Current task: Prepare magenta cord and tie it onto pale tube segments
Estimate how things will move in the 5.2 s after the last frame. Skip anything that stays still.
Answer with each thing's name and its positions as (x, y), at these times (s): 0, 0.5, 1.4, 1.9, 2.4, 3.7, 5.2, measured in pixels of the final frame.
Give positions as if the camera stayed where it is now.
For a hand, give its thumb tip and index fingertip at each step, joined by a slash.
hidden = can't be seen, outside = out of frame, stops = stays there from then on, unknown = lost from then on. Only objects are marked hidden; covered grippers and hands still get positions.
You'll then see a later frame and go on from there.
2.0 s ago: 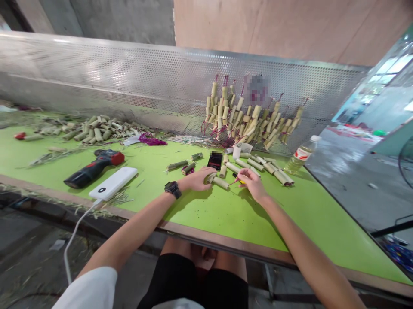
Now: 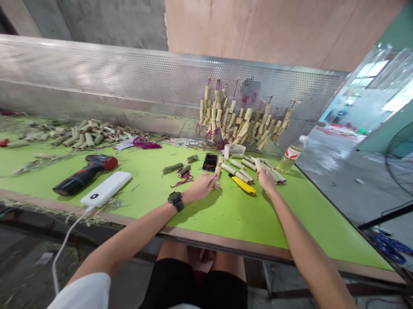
pale tube segment: (259, 166) (247, 171) (228, 174) (226, 177) (224, 178) (235, 182) (231, 184)
left hand: (216, 178)/(216, 185) (219, 180)/(218, 187) (219, 183)/(217, 191) (219, 184)/(216, 192) (218, 181)/(218, 186) (221, 188)/(223, 191) unknown
right hand: (259, 167)/(255, 173) (250, 165)/(247, 171) (234, 170)/(232, 175) (232, 173)/(230, 178) (227, 179)/(229, 179) (222, 184)/(234, 194) (224, 183)/(231, 194)

